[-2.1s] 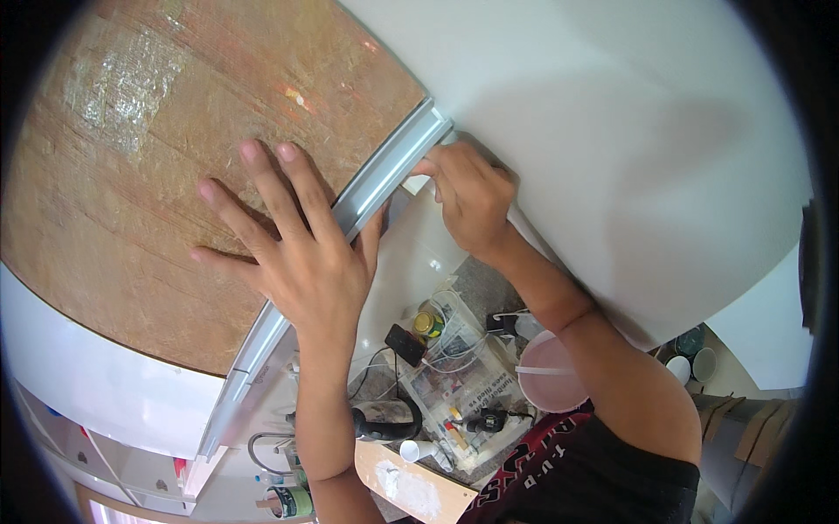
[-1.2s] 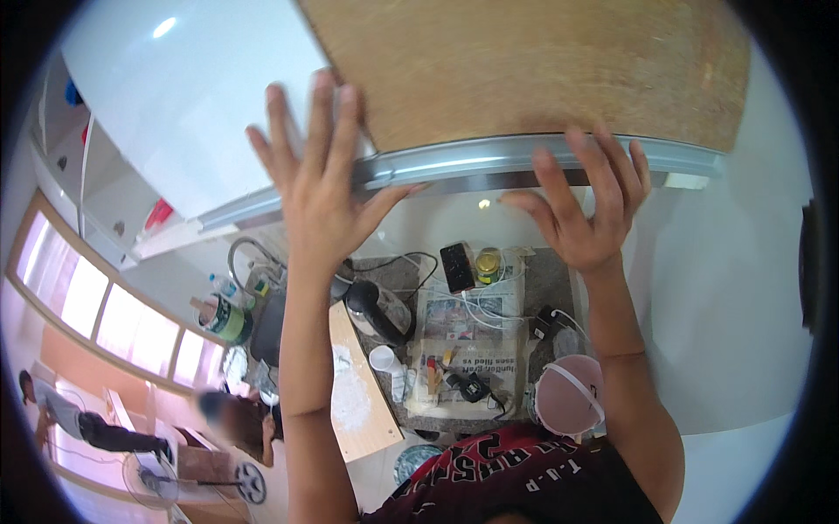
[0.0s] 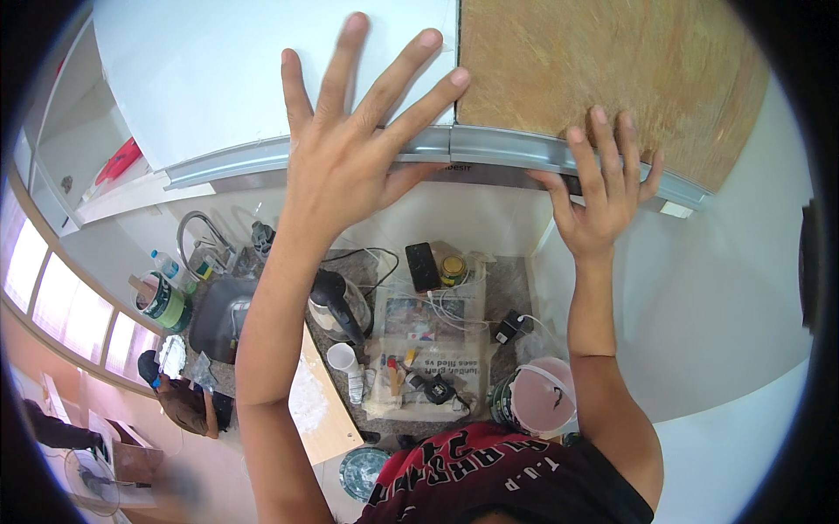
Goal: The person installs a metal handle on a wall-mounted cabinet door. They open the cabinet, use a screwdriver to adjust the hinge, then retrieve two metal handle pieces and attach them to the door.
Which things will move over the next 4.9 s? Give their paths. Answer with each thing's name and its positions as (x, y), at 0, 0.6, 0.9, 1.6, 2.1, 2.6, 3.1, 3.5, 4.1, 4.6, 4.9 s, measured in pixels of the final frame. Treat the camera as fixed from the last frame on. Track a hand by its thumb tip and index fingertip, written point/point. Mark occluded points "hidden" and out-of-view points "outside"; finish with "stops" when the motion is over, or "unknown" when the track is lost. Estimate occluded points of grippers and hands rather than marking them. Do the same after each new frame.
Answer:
white cabinet door: (262, 72) (262, 72) (262, 72) (262, 72) (262, 72) (262, 72) (262, 72) (262, 72) (262, 72) (225, 8) (222, 3)
plywood cabinet door: (610, 76) (610, 76) (610, 76) (610, 76) (610, 76) (610, 76) (610, 76) (610, 76) (610, 76) (635, 61) (648, 63)
left hand: (434, 169)/(468, 79) (417, 157)/(411, 63) (422, 147)/(409, 46) (402, 180)/(396, 132) (423, 149)/(422, 129) (444, 142)/(447, 109) (461, 109)/(471, 32) (435, 107)/(446, 31) (422, 157)/(440, 59) (400, 169)/(400, 129) (397, 226)/(391, 183)
right hand: (533, 170)/(557, 130) (461, 162)/(492, 156) (465, 158)/(495, 157) (486, 172)/(506, 153) (468, 156)/(486, 135) (477, 158)/(489, 136) (518, 175)/(527, 144) (518, 171)/(526, 141) (454, 170)/(465, 146) (480, 160)/(473, 132) (480, 210)/(477, 180)

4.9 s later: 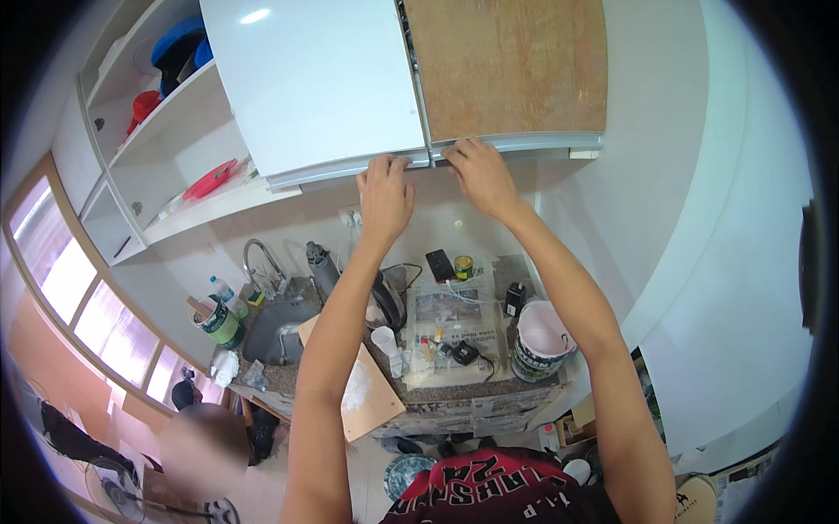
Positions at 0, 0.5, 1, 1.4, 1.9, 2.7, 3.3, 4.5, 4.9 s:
white cabinet door: (321, 81) (295, 124) (216, 144) (183, 156) (189, 166) (334, 93) (328, 104) (309, 75) (309, 75)
plywood cabinet door: (511, 68) (529, 75) (607, 111) (670, 120) (680, 115) (516, 81) (503, 89) (482, 58) (482, 58)
left hand: (413, 184)/(407, 161) (397, 214)/(375, 198) (263, 243)/(237, 246) (211, 257)/(202, 260) (211, 267)/(202, 265) (438, 159)/(409, 112) (417, 152)/(409, 111) (402, 77)/(392, 43) (407, 73)/(395, 37)
right hand: (453, 168)/(449, 154) (483, 183)/(479, 165) (570, 200)/(590, 208) (666, 209)/(682, 207) (700, 213)/(704, 210) (480, 160)/(468, 121) (462, 139)/(448, 114) (464, 88)/(460, 66) (442, 71)/(441, 43)

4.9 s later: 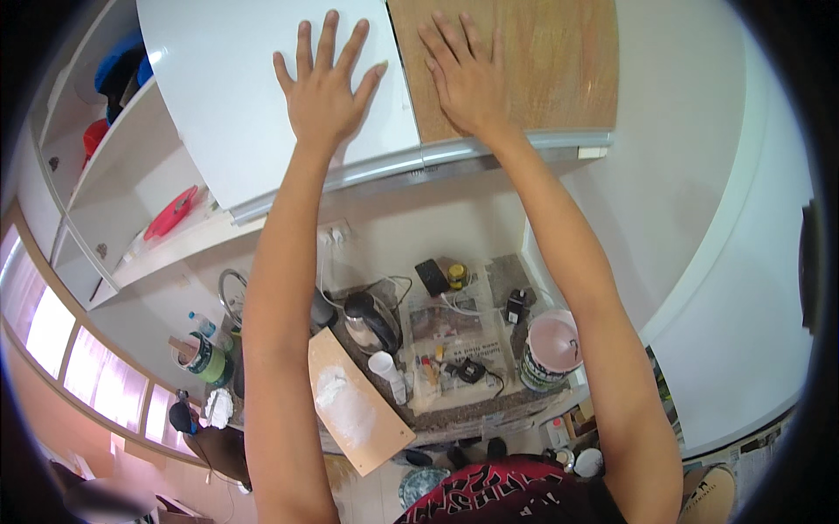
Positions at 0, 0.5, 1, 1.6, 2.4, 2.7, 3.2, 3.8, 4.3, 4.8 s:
left hand: (384, 68)/(369, 24) (308, 104)/(245, 73) (228, 188)/(219, 193) (211, 209)/(205, 214) (260, 164)/(246, 172) (240, 174)/(205, 193) (211, 208)/(200, 216) (267, 176)/(232, 191) (256, 177)/(222, 194) (247, 182)/(215, 196)
right hand: (428, 64)/(425, 30) (575, 73)/(610, 65) (568, 120)/(603, 122) (541, 110)/(579, 119) (586, 121)/(607, 132) (558, 109)/(593, 132) (556, 99)/(573, 104) (469, 143)/(479, 132) (422, 155)/(431, 145) (414, 150)/(425, 139)

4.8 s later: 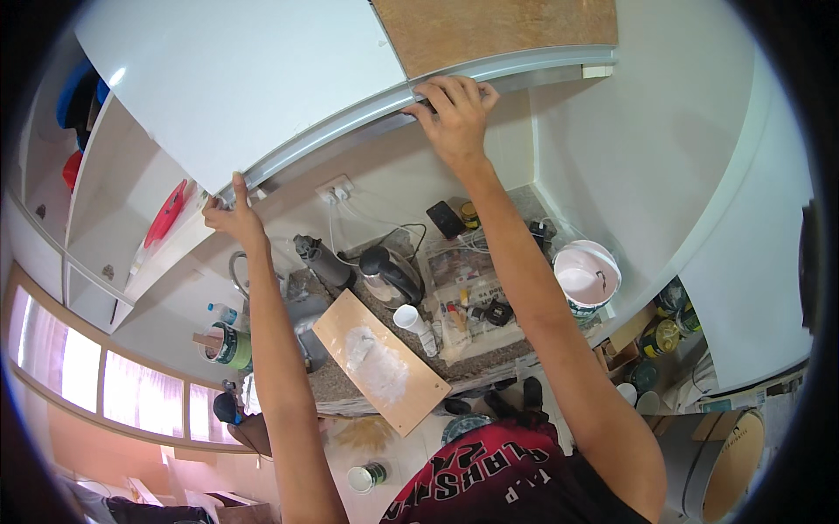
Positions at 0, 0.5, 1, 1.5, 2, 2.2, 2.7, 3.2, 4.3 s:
white cabinet door: (243, 79) (243, 79) (243, 79) (242, 106) (222, 124) (225, 158) (328, 97) hidden (335, 103)
left hand: (240, 175)/(212, 197) (252, 186)/(208, 195) (236, 188)/(205, 197) (298, 176)/(329, 150) (276, 187)/(300, 160) (269, 209)/(298, 178) (236, 206)/(229, 204) (212, 194)/(217, 192) (401, 342)/(408, 319)
right hand: (409, 106)/(418, 92) (395, 109)/(414, 85) (415, 111)/(412, 101) (411, 179)/(409, 162) (365, 167)/(348, 142) (357, 179)/(346, 146) (423, 123)/(427, 98) (407, 136)/(420, 98) (464, 316)/(462, 300)

